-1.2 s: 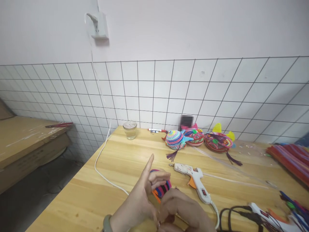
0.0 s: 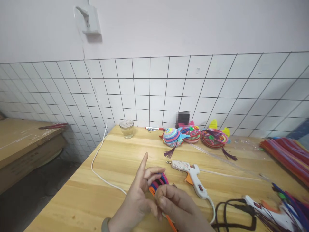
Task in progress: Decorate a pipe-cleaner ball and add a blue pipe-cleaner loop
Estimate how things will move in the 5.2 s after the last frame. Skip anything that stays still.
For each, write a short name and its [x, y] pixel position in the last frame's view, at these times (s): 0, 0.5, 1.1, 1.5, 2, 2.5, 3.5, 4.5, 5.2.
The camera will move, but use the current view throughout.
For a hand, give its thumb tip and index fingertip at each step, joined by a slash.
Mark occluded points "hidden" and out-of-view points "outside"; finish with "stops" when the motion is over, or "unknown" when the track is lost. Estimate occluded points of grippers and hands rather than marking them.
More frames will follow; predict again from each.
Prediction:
striped pipe-cleaner ball with orange stem: [158, 184] [156, 182] [157, 178] [154, 179] [154, 179] [154, 178] [154, 178] [150, 171] [151, 173]
left hand: [155, 211]/[143, 154] [156, 190]/[151, 157] [154, 173]/[155, 163] [155, 177]/[155, 162] [153, 176]/[154, 162] [152, 174]/[153, 160] [154, 174]/[153, 160] [149, 171]/[145, 157] [151, 172]/[148, 158]
right hand: [160, 195]/[159, 208] [163, 183]/[162, 193] [161, 182]/[157, 165] [161, 179]/[156, 165] [161, 177]/[157, 165] [159, 189]/[158, 172] [160, 185]/[159, 185] [159, 188]/[161, 177] [171, 174]/[168, 165]

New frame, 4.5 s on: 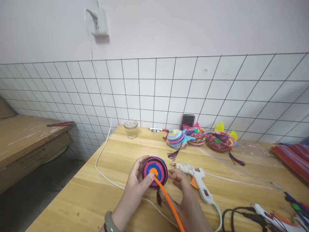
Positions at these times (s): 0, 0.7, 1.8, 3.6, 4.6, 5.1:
striped pipe-cleaner ball with orange stem: [154, 172] [156, 174] [164, 188] [149, 172] [151, 175] [151, 175]
yellow and black thread snips: [183, 214] [183, 214] hidden [170, 202] [161, 184] [160, 183]
left hand: [154, 172]/[149, 158] [156, 173]/[153, 159] [161, 174]/[165, 167] [145, 166]/[144, 161] [151, 171]/[145, 165] [151, 171]/[146, 165]
right hand: [163, 190]/[166, 179] [178, 176]/[174, 167] [171, 195]/[160, 186] [173, 197]/[171, 205] [164, 183]/[162, 182] [163, 183]/[161, 188]

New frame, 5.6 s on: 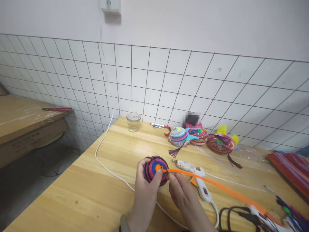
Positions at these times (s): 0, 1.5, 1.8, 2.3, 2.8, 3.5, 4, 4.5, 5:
striped pipe-cleaner ball with orange stem: [156, 170] [156, 172] [155, 171] [154, 171] [153, 169] [148, 166] [149, 166] [149, 166] [152, 166]
yellow and black thread snips: [169, 177] [167, 177] [166, 176] [165, 175] [164, 174] [156, 170] stops
left hand: [158, 168]/[151, 161] [157, 168]/[150, 163] [156, 167]/[150, 163] [157, 166]/[150, 162] [156, 166]/[148, 161] [150, 161]/[143, 158] [149, 162]/[143, 159] [150, 160]/[143, 158] [152, 162]/[145, 157]
right hand: [170, 177]/[164, 182] [166, 174]/[163, 183] [166, 176]/[164, 188] [166, 173]/[163, 182] [164, 168]/[166, 184] [155, 170]/[154, 178] [156, 170]/[155, 178] [156, 170]/[155, 178] [157, 170]/[156, 175]

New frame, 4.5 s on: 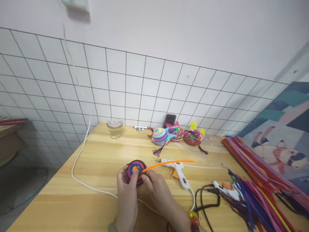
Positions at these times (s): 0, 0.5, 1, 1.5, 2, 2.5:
striped pipe-cleaner ball with orange stem: [136, 173] [138, 173] [141, 173] [141, 173] [134, 170] [127, 168]
yellow and black thread snips: [144, 174] [145, 174] [147, 174] [147, 173] [141, 170] [135, 168]
left hand: [136, 168]/[130, 166] [139, 168]/[131, 165] [141, 169]/[134, 165] [141, 169]/[134, 165] [134, 165]/[127, 164] [127, 164]/[121, 163]
right hand: [143, 175]/[143, 183] [144, 175]/[143, 180] [147, 175]/[146, 179] [147, 175]/[145, 178] [141, 172]/[140, 176] [135, 169]/[134, 175]

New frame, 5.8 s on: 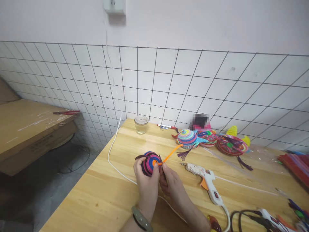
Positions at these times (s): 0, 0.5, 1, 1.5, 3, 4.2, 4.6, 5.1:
striped pipe-cleaner ball with orange stem: [151, 164] [146, 161] [160, 165] [171, 175] [178, 184] [179, 183] [179, 184] [178, 185]
yellow and black thread snips: [162, 169] [175, 180] [187, 195] stops
left hand: [155, 163]/[146, 159] [146, 157]/[140, 156] [159, 162]/[153, 156] [174, 173]/[168, 164] [179, 183]/[178, 169] [179, 186]/[177, 167] [178, 186]/[178, 168] [181, 181]/[178, 168]
right hand: [162, 164]/[165, 177] [172, 181]/[172, 188] [177, 194]/[173, 183] [183, 179]/[181, 182] [186, 185]/[183, 190] [188, 192]/[186, 194] [188, 194]/[185, 196] [189, 186]/[187, 193]

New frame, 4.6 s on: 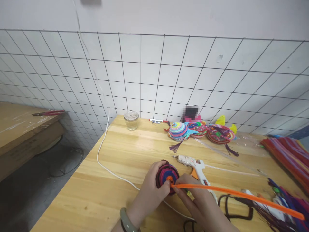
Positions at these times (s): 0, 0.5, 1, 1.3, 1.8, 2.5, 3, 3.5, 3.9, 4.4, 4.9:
striped pipe-cleaner ball with orange stem: [168, 179] [167, 180] [148, 164] [150, 164] [159, 169] [170, 179] [171, 179] [173, 181] [174, 184] stops
left hand: [167, 181]/[168, 163] [169, 176]/[168, 163] [144, 155]/[145, 154] [146, 157]/[148, 155] [154, 160]/[156, 156] [181, 200]/[171, 164] [179, 193]/[168, 163] [178, 194]/[173, 168] [176, 192]/[173, 167] [178, 194]/[175, 168] [174, 185]/[173, 166]
right hand: [176, 188]/[173, 190] [178, 180]/[175, 187] [187, 180]/[186, 186] [207, 176]/[208, 182] [201, 174]/[201, 174] [182, 183]/[179, 185] [184, 184]/[180, 187] [185, 188]/[183, 193] [186, 187]/[185, 195] [184, 194]/[184, 200] [183, 198]/[182, 201]

